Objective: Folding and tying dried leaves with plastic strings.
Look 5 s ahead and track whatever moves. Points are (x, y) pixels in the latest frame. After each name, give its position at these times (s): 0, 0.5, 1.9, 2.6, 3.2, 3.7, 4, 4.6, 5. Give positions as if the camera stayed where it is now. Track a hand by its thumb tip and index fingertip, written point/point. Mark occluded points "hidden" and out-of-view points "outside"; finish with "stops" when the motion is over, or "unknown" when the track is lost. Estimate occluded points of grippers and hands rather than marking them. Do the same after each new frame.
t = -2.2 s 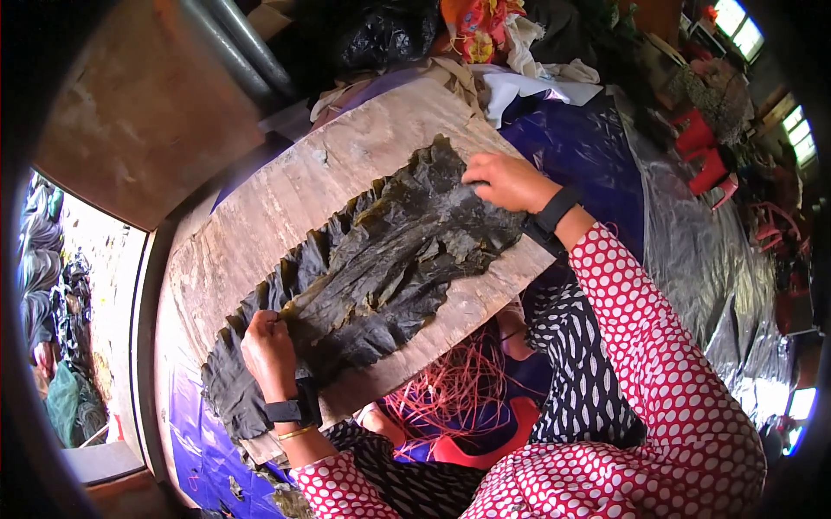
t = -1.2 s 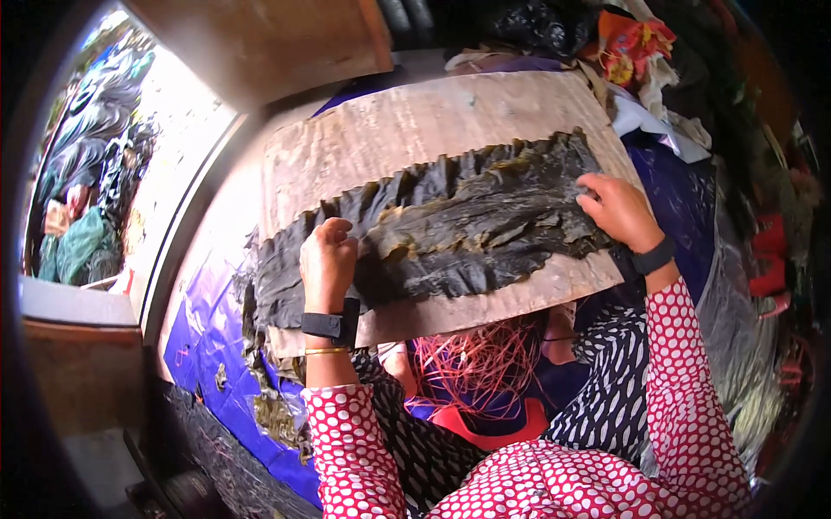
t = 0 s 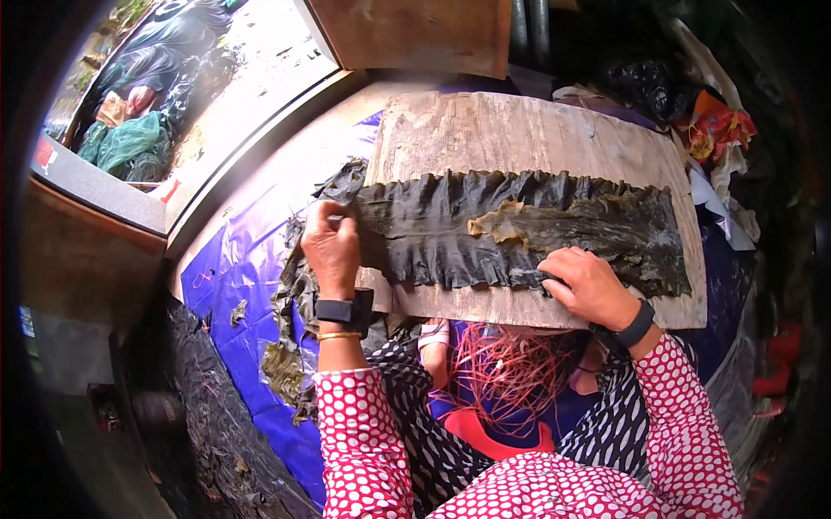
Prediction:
dark green dried kelp sheet: (500, 230) (537, 226) (562, 228) (566, 230) (562, 233) (569, 231) (571, 230) (583, 234) (581, 233)
left hand: (346, 221)/(344, 218) (453, 226)/(444, 223) (462, 278)/(452, 222) (465, 245)/(447, 223) (459, 242)/(444, 224) (439, 226)/(426, 213) (448, 230)/(431, 217) (464, 223)/(444, 222) (466, 221)/(446, 223)
right hand: (550, 285)/(547, 270) (519, 266)/(515, 248) (548, 214)/(529, 215) (522, 239)/(536, 226) (522, 246)/(537, 231) (521, 233)/(521, 229) (555, 220)/(550, 212) (577, 218)/(574, 211) (574, 222)/(572, 216)

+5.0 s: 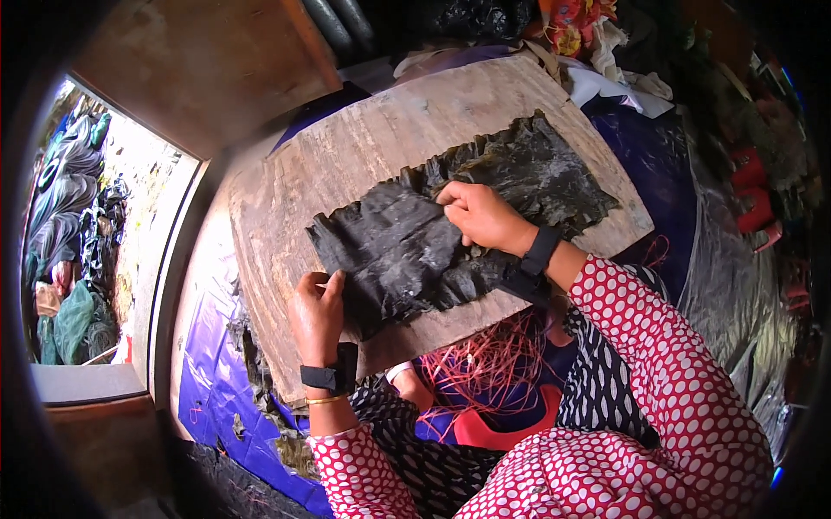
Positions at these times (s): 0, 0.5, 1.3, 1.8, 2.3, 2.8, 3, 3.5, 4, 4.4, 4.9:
left hand: (338, 273)/(327, 281) (339, 274)/(327, 282) (333, 289)/(327, 293) (323, 280)/(323, 285) (334, 290)/(318, 283) (341, 296)/(331, 269) (335, 282)/(312, 261) (333, 284)/(319, 274) (331, 286)/(317, 275) (336, 294)/(326, 268) (364, 263)/(355, 242)
right hand: (444, 212)/(442, 205) (452, 207)/(457, 202) (453, 218)/(462, 209) (454, 222)/(459, 214) (461, 218)/(464, 207) (466, 239)/(447, 221) (464, 241)/(451, 222) (455, 241)/(455, 227) (461, 228)/(458, 214) (467, 237)/(462, 226) (563, 156)/(571, 151)

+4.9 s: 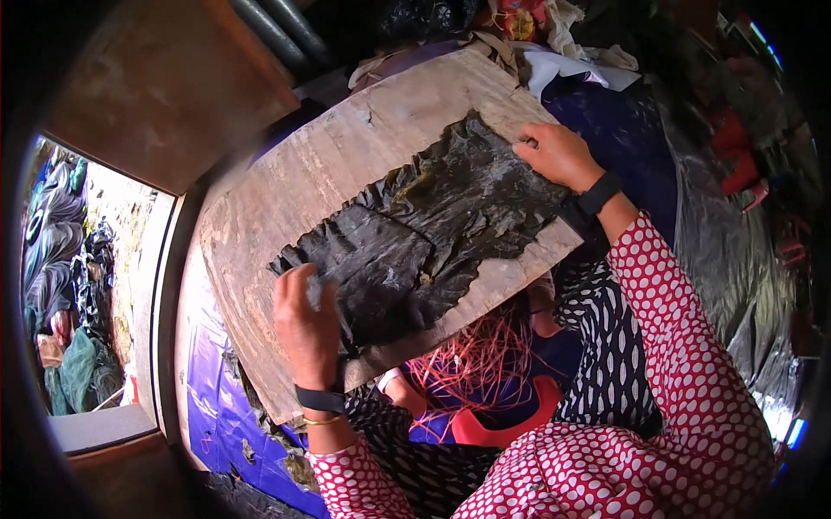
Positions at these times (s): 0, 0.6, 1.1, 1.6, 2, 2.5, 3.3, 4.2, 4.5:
dark green dried kelp sheet: (422, 236) (415, 236) (361, 281) (355, 282) (371, 264) (359, 274) (359, 281) (343, 278) (351, 278)
left hand: (326, 287)/(313, 269) (428, 294)/(420, 259) (293, 302)/(291, 293) (304, 299)/(307, 302) (317, 292)/(308, 295) (301, 307)/(297, 311) (282, 258)/(284, 240) (376, 317)/(343, 284) (378, 332)/(332, 284)
right hand: (519, 147)/(528, 140) (510, 156)/(514, 156) (343, 229)/(350, 230) (358, 221)/(346, 213) (416, 204)/(424, 209) (404, 237)/(415, 218) (431, 295)/(438, 289) (407, 278)/(387, 264) (421, 278)/(396, 258)

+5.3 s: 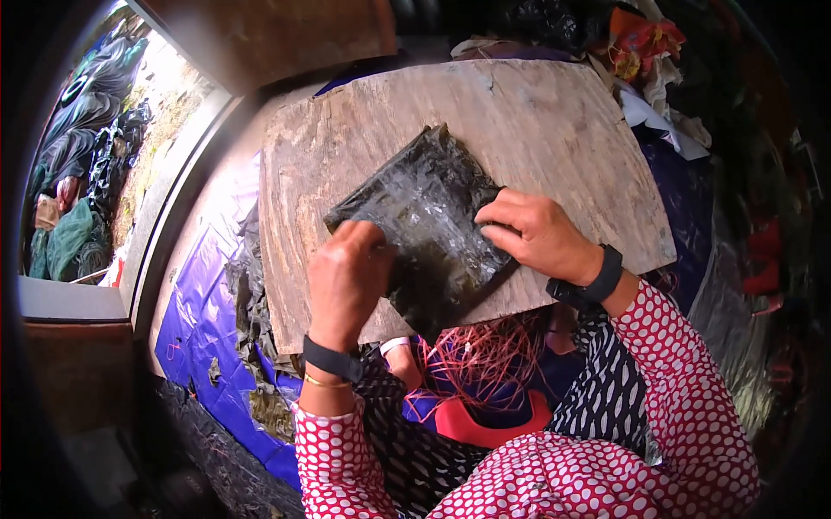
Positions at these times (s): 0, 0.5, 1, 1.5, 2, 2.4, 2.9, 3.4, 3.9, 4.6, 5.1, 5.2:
dark green dried kelp sheet: (426, 223) (439, 225) (432, 226) (431, 228) (429, 231) (434, 231) (440, 236) stops
red plastic string: hidden hidden hidden hidden hidden hidden hidden hidden hidden (468, 357) (522, 338) (513, 330)
left hand: (387, 252)/(375, 235) (396, 259)/(370, 212) (401, 248)/(366, 193) (421, 288)/(383, 218) (391, 291)/(365, 237) (392, 269)/(370, 244) (352, 246)/(335, 228) (380, 243)/(361, 223) (383, 248)/(371, 229) (407, 258)/(406, 239) (504, 359)/(509, 351) (479, 352)/(481, 346)
right hand: (492, 229)/(487, 218) (499, 172)/(496, 165) (467, 123)/(449, 131) (473, 161)/(458, 174) (513, 269)/(496, 246) (479, 277)/(474, 268) (478, 362)/(475, 358) (484, 359)/(480, 353) (474, 354)/(465, 342) (478, 360)/(476, 356) (549, 321)/(546, 319) (553, 304)/(550, 300)

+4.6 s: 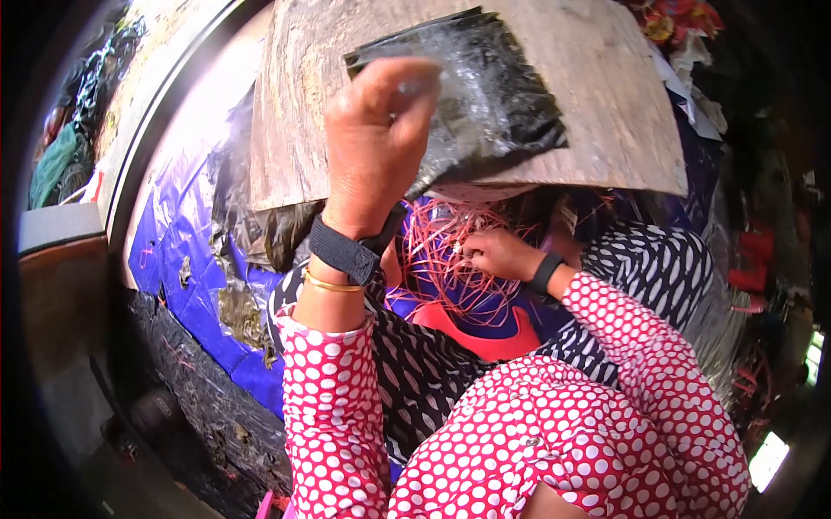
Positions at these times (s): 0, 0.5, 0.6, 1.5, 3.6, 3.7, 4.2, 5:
dark green dried kelp sheet: (461, 97) (461, 97) (461, 97) (461, 97) (454, 73) (452, 73) (443, 57) (445, 74)
red plastic string: (465, 254) (540, 225) (530, 215) (486, 161) (555, 124) (555, 124) (388, 137) (480, 134)
left hand: (436, 92)/(438, 73) (517, 245)/(522, 239) (489, 233)/(492, 229) (386, 197)/(378, 201) (340, 138)/(333, 140) (339, 139)/(333, 140) (356, 130)/(347, 137) (342, 109)/(334, 116)
right hand: (474, 259)/(473, 255) (572, 212)/(568, 211) (576, 197)/(573, 194) (557, 133)/(564, 136) (478, 154)/(475, 137) (475, 151)/(473, 134) (485, 96)/(483, 85) (543, 137)/(539, 110)

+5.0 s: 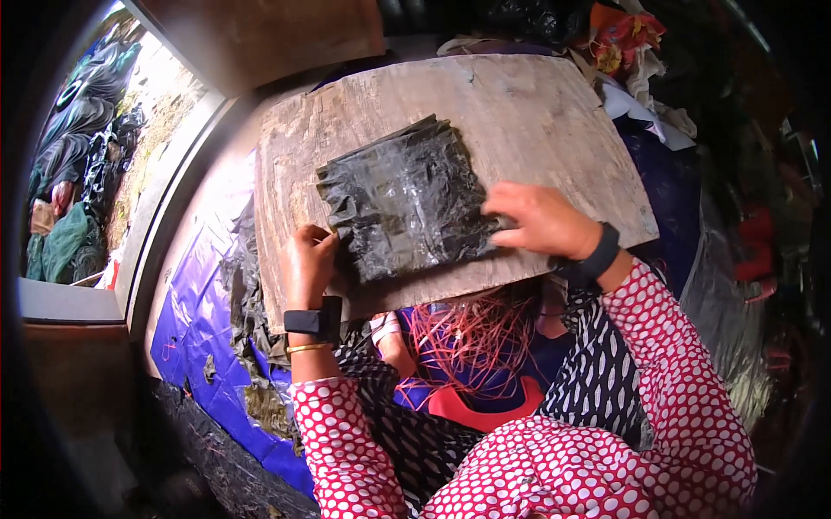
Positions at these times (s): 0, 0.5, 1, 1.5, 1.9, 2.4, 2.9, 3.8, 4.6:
red plastic string: (450, 240) (499, 231) (493, 205) (480, 173) (329, 233) (328, 239) (327, 247) (430, 174) (423, 180)
left hand: (333, 234)/(328, 239) (428, 264)/(424, 230) (431, 246)/(433, 233) (431, 265)/(439, 248) (304, 247)/(299, 236) (302, 243)/(301, 245) (305, 250)/(305, 250) (373, 181)/(369, 198) (393, 204)/(389, 187)
right hand: (499, 235)/(492, 211) (519, 229)/(523, 223) (506, 203)/(514, 192) (502, 154)/(508, 149) (500, 149)/(487, 145) (491, 145)/(484, 145) (481, 143)/(473, 147) (456, 180)/(453, 176) (438, 190)/(438, 188)

